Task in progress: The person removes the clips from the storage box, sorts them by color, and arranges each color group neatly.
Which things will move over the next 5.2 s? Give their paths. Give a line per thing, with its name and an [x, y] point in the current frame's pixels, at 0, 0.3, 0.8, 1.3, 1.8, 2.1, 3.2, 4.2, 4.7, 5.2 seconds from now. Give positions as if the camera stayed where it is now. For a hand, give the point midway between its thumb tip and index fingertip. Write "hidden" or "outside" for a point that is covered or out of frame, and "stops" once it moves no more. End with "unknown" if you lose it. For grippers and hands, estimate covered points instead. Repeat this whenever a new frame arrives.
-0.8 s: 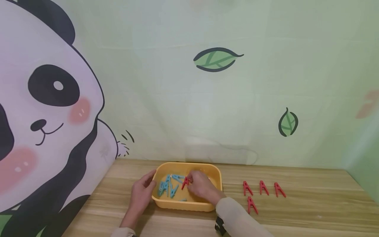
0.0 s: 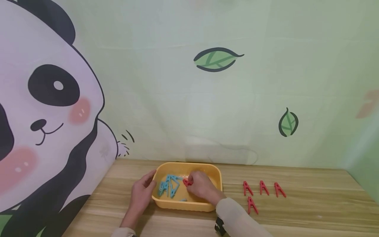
red clothespin: [187, 182] [187, 180] [195, 176] [213, 179] [235, 181] [244, 183] [262, 194] [268, 200] stops
right hand: [186, 181] [186, 179] [192, 174] [209, 177] [228, 178] [236, 180] [254, 190] [258, 196] stops

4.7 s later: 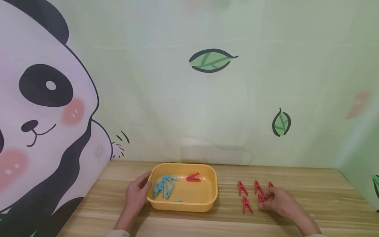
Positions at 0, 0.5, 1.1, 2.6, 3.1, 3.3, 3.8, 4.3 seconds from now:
red clothespin: [192, 178] [192, 178] [192, 178] [192, 178] [193, 178] [192, 178] [192, 179] [190, 186]
right hand: [253, 196] [253, 197] [247, 184] [191, 177] [189, 175] [191, 176] [191, 177] [188, 181]

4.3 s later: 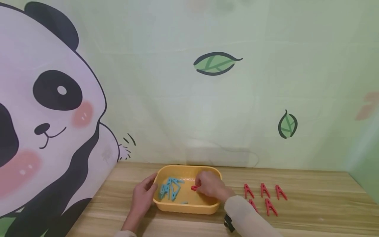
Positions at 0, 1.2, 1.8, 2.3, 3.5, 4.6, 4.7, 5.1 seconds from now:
red clothespin: [195, 188] [206, 186] [226, 189] [242, 190] [283, 200] [286, 207] stops
right hand: [194, 183] [202, 183] [219, 185] [235, 186] [272, 191] [275, 199] stops

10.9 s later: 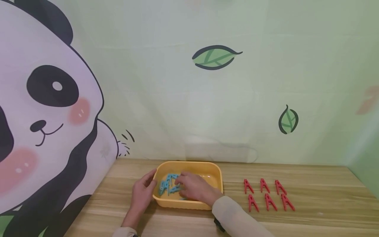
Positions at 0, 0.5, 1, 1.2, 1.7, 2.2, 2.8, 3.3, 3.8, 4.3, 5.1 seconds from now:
blue clothespin: [175, 190] [175, 189] [178, 180] [183, 176] [202, 177] [225, 186] [245, 197] [254, 209] [258, 219] stops
right hand: [176, 184] [177, 184] [179, 177] [183, 174] [200, 176] [220, 183] [238, 194] [246, 206] [248, 215] [247, 216] [245, 214]

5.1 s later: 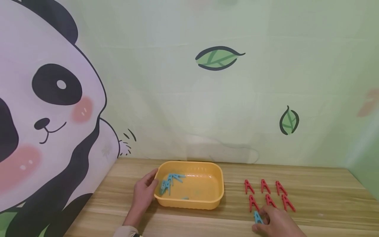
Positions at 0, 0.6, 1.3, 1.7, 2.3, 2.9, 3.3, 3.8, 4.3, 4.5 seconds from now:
right hand: [246, 214] [246, 212] [227, 186] [207, 183] [187, 179] [178, 171] [178, 171] [179, 172] stops

